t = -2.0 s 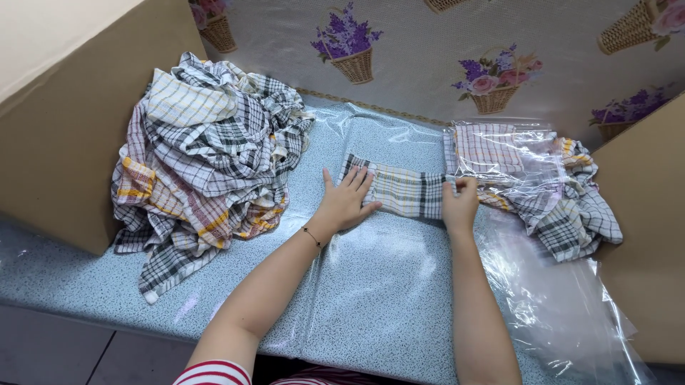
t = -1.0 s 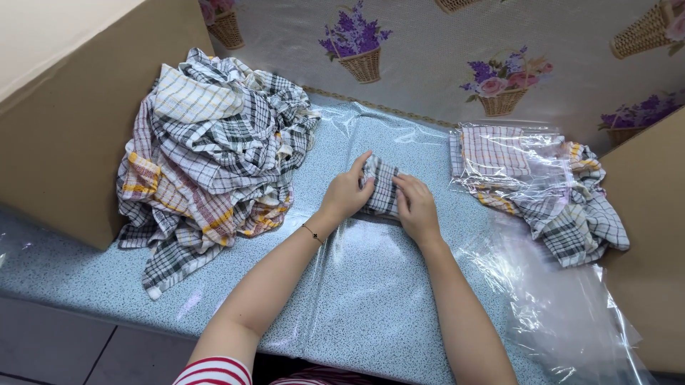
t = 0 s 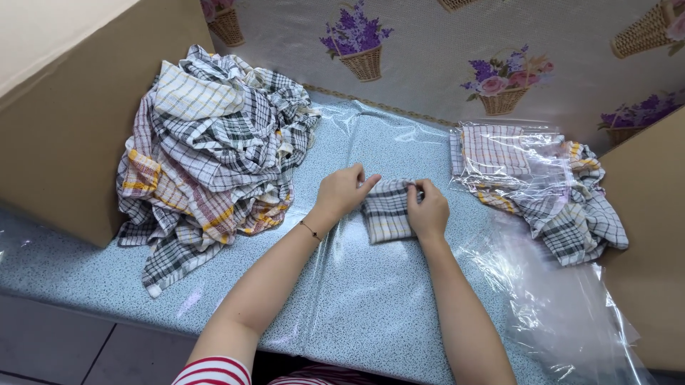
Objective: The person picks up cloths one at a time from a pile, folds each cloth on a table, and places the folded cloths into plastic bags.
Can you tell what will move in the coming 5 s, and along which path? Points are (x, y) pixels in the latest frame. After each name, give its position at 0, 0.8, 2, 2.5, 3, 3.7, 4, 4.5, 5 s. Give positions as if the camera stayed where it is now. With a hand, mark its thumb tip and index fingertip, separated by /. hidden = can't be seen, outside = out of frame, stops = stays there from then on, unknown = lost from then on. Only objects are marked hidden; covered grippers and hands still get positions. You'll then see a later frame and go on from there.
white and dark green plaid cloth: (389, 212) (392, 201) (392, 211) (393, 208) (386, 201) stops
left hand: (379, 178)/(362, 185) (377, 189)/(378, 169) (375, 186)/(383, 169) (370, 187)/(374, 170) (371, 177)/(368, 158) (386, 196)/(379, 195) (382, 192)/(375, 193) (377, 189)/(369, 186) (370, 180)/(367, 168)
right hand: (411, 187)/(411, 188) (423, 183)/(421, 184) (413, 190)/(415, 188) (427, 185)/(430, 177) (383, 199)/(383, 190) (385, 198)/(390, 179) (381, 199)/(386, 180) (374, 205)/(379, 182) (413, 189)/(417, 193)

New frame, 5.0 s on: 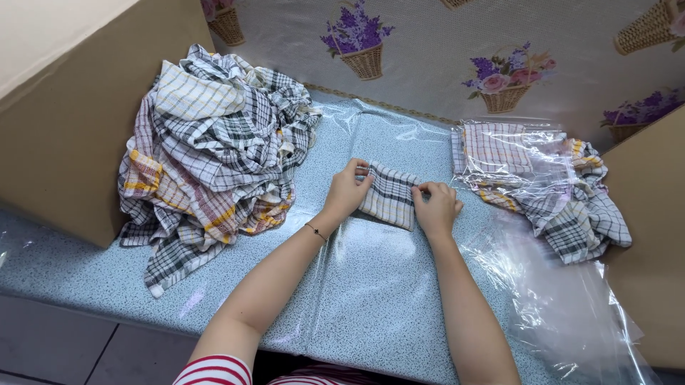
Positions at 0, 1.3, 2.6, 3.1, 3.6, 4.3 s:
left hand: (370, 178)/(368, 167) (366, 180)/(360, 160) (392, 195)/(379, 169) (383, 192)/(379, 173) (359, 170)/(356, 171) (393, 198)/(386, 195)
right hand: (414, 188)/(418, 191) (408, 184)/(418, 191) (413, 186)/(414, 189) (414, 192)/(417, 179) stops

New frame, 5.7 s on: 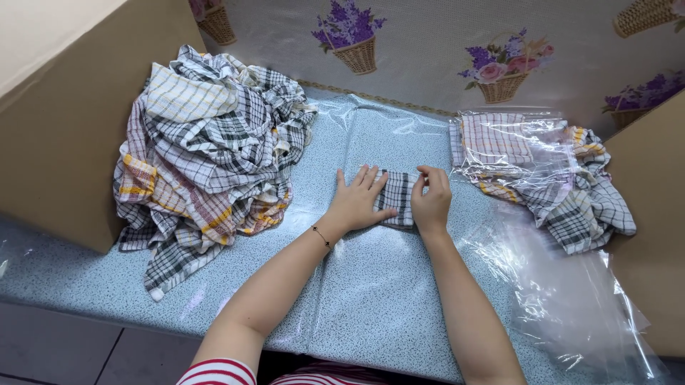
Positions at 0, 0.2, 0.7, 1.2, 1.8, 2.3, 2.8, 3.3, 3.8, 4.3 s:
white and dark green plaid cloth: (392, 198) (385, 197) (380, 196) (375, 181) (377, 180) (382, 187) (398, 210) (397, 209) (398, 207) (404, 203)
clear plastic bag: hidden hidden hidden hidden (564, 293) (559, 286) (431, 221) (391, 174) (386, 144) (375, 131)
left hand: (399, 209)/(387, 176) (398, 212)/(386, 173) (378, 190)/(372, 168) (367, 177)/(354, 155) (368, 178)/(356, 155) (377, 187)/(369, 163) (401, 207)/(401, 174) (367, 171)/(366, 157) (353, 163)/(355, 154) (350, 154)/(353, 169)
right hand: (424, 180)/(418, 169) (390, 189)/(389, 174) (386, 191)/(394, 172) (407, 185)/(409, 186) (518, 214)/(543, 216) (520, 228)/(529, 242) (429, 172)/(426, 176) (374, 202)/(373, 193) (378, 202)/(381, 201) (385, 201)/(390, 197)

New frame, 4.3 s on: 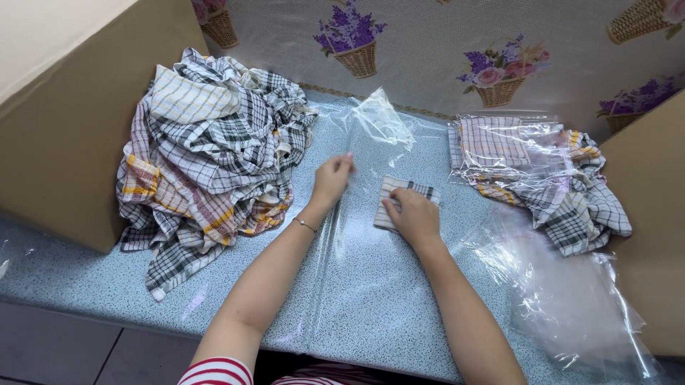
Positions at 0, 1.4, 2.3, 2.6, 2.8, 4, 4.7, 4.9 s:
white and dark green plaid cloth: (405, 205) (422, 184) (405, 182) (394, 194) (394, 193) (402, 194) stops
clear plastic bag: (377, 134) (348, 154) (344, 158) (343, 158) (346, 156) stops
left hand: (352, 156)/(355, 171) (361, 181)/(359, 176) (380, 191)/(380, 162) (375, 190)/(376, 189) (377, 187)/(375, 187) (365, 190)/(365, 188) stops
right hand: (386, 202)/(391, 199) (398, 204)/(410, 186) (414, 193)/(409, 186) (399, 197)/(402, 185) (392, 201)/(406, 176) (405, 199)/(407, 184) stops

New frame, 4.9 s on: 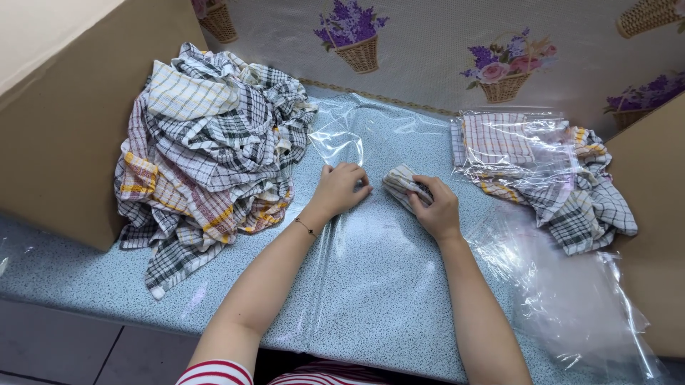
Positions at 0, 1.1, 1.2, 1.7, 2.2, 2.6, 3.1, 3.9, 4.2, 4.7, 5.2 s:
white and dark green plaid cloth: (407, 188) (392, 190) (401, 183) (397, 192) (397, 209) (391, 208) (394, 204) (395, 195) (392, 181) (380, 162) (376, 152)
clear plastic bag: (345, 148) (369, 143) (369, 141) (379, 147) (387, 155) (387, 156) (386, 155) (386, 158) (384, 159) (375, 147) (373, 144)
left hand: (371, 188)/(367, 187) (378, 174)/(376, 175) (379, 175)/(377, 176) (376, 176)/(375, 175) (380, 184)/(381, 185) (380, 185)/(379, 185) (380, 184)/(379, 184) (381, 186)/(379, 183) stops
right hand: (409, 192)/(412, 179) (396, 199)/(393, 188) (404, 192)/(404, 181) (387, 196)/(396, 200) (401, 208)/(386, 200) (381, 202)/(381, 186) (376, 205)/(381, 185) (368, 197)/(371, 178) (364, 188)/(364, 159) (360, 163)/(360, 138) (350, 153)/(357, 127)

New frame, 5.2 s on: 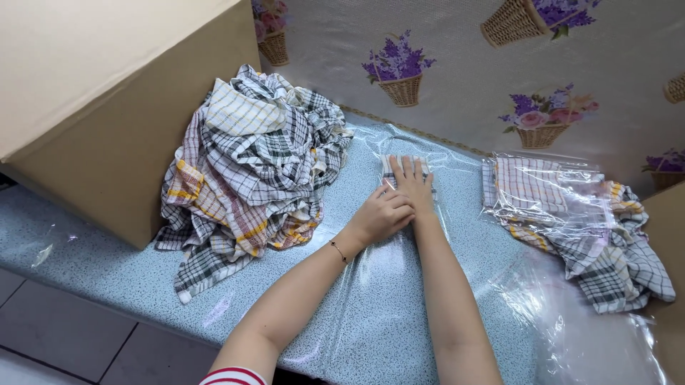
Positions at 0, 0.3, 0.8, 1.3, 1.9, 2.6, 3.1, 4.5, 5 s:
white and dark green plaid cloth: (407, 183) (407, 182) (409, 182) (414, 191) (429, 209) (426, 211) (418, 228) (424, 229) (419, 234)
clear plastic bag: (407, 175) (408, 177) (412, 184) (414, 196) (421, 212) (419, 212) (413, 224) (421, 224) (419, 233)
left hand: (416, 216)/(413, 213) (416, 216)/(412, 212) (382, 183)/(390, 172) (385, 205)/(397, 203) (371, 180)/(382, 176) (409, 214)/(410, 209) (415, 214)/(421, 201) (411, 214)/(412, 208) (398, 208)/(401, 198)
right hand: (381, 180)/(390, 156) (382, 179)/(389, 158) (397, 196)/(397, 181) (447, 218)/(444, 231) (441, 213)/(446, 207) (422, 228)/(422, 212) (417, 226)/(420, 206) (423, 219)/(434, 209) (451, 218)/(450, 224)

